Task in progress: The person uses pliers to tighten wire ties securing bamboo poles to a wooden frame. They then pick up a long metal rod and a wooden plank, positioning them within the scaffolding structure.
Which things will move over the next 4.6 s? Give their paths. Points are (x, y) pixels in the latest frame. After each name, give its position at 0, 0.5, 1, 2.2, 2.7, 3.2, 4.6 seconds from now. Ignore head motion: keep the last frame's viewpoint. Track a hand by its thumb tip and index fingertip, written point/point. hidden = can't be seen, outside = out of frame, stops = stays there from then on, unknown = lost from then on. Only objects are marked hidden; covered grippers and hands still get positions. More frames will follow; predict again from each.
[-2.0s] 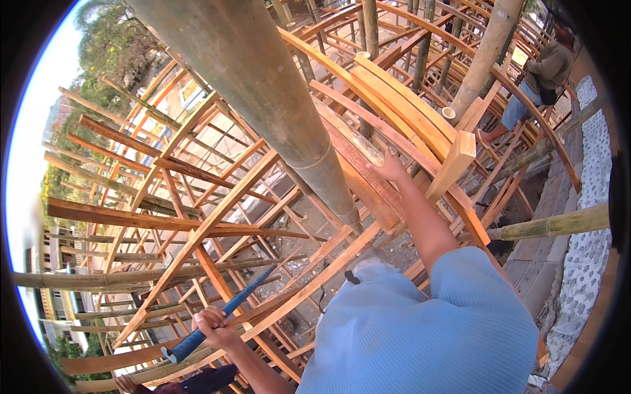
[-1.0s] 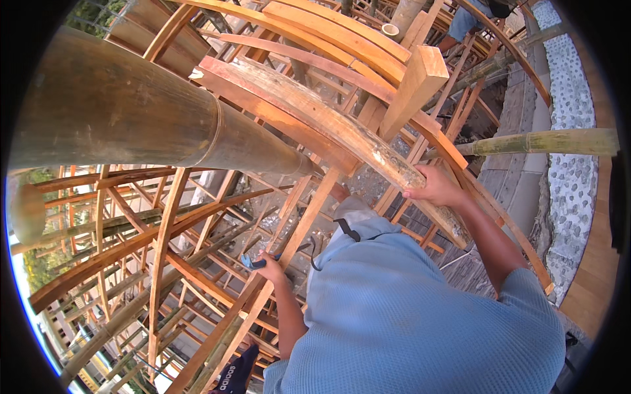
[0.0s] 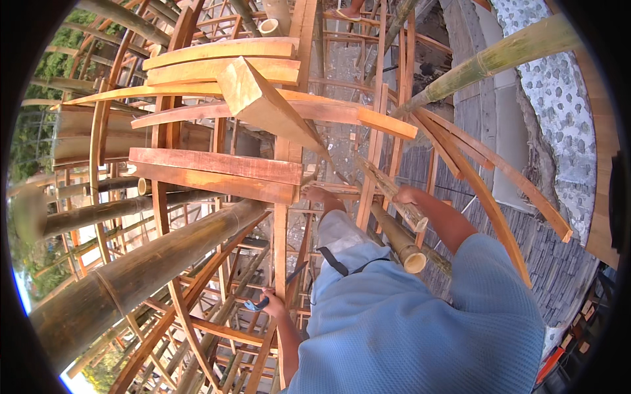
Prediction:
blue metal crowbar: (276, 293) (280, 288) (278, 290) (275, 285) (272, 283) (272, 276) (265, 300)
rough pale wooden plank: (391, 192) (372, 189) (362, 170) hidden hidden hidden hidden
pair of reddish wooden planks: (214, 173) (214, 173) (214, 173) (220, 157) (285, 185) (384, 254) (234, 258)
left hand: (263, 288)/(272, 292) (260, 289)/(268, 294) (262, 292)/(270, 294) (276, 282)/(280, 287) (273, 278)/(279, 286) (275, 276)/(277, 281) (261, 300)/(263, 299)
right hand: (391, 202)/(397, 197) (370, 193)/(369, 197) (366, 175)/(372, 171) (217, 172)/(216, 153) (339, 237)/(315, 186) (443, 327)/(433, 264) (248, 278)/(237, 258)

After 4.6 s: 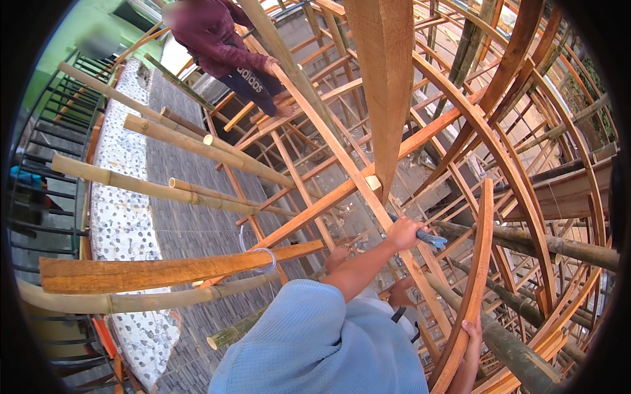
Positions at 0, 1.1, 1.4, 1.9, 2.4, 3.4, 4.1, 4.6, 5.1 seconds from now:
blue metal crowbar: (419, 234) (417, 237) (414, 236) (407, 236) (414, 244) (409, 243) (410, 234) (405, 224) (415, 238)
pair of reddish wooden planks: (475, 291) (367, 349) (382, 304) (397, 276) (402, 272) (404, 265) (401, 283) stops
long curved pinkish plank: (492, 381) (492, 381) (492, 381) (492, 381) (492, 381) (492, 381) (492, 381) (492, 381) (508, 373)
left hand: (424, 234)/(421, 233) (420, 236)/(418, 234) (413, 238)/(416, 232) (418, 237)/(406, 238) (419, 238)/(408, 240) (417, 235)/(405, 239) (411, 239)/(404, 232) (410, 232)/(399, 225) (421, 247)/(410, 244)
right hand: (466, 322)/(475, 305) (332, 384)/(363, 369) (371, 301)/(392, 297) (380, 272)/(396, 273) (379, 275)/(393, 280) (374, 276)/(382, 281) (440, 316)/(438, 315) (438, 326)/(431, 321) outside

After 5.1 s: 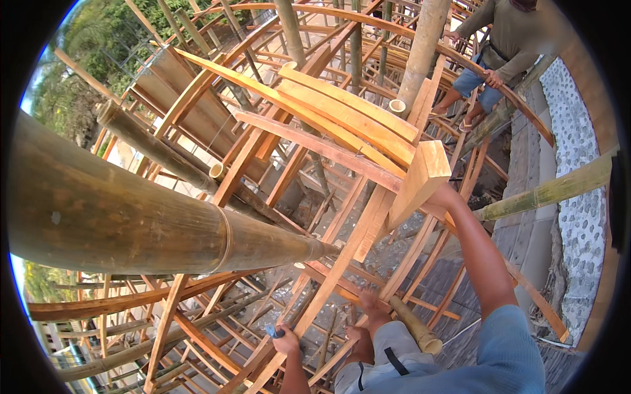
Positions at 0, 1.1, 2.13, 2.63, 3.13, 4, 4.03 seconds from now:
blue metal crowbar: (277, 331) (277, 336) (277, 330) (279, 323) (275, 337) (278, 345) (278, 345)
pair of curved orange planks: (350, 111) (350, 107) (517, 234) (450, 321) (374, 284) (332, 280) (332, 281)
left hand: (282, 323)/(286, 330) (283, 326)/(288, 334) (284, 321)/(288, 328) (286, 318)/(286, 326) (283, 325)/(286, 333) (277, 334)/(283, 342) (277, 335)/(283, 342)
right hand: (409, 176)/(410, 164) (381, 137)/(392, 102) (526, 298)/(549, 262) (476, 346)/(489, 317) (397, 299)/(404, 274) (340, 297)/(352, 278) (340, 297)/(352, 278)

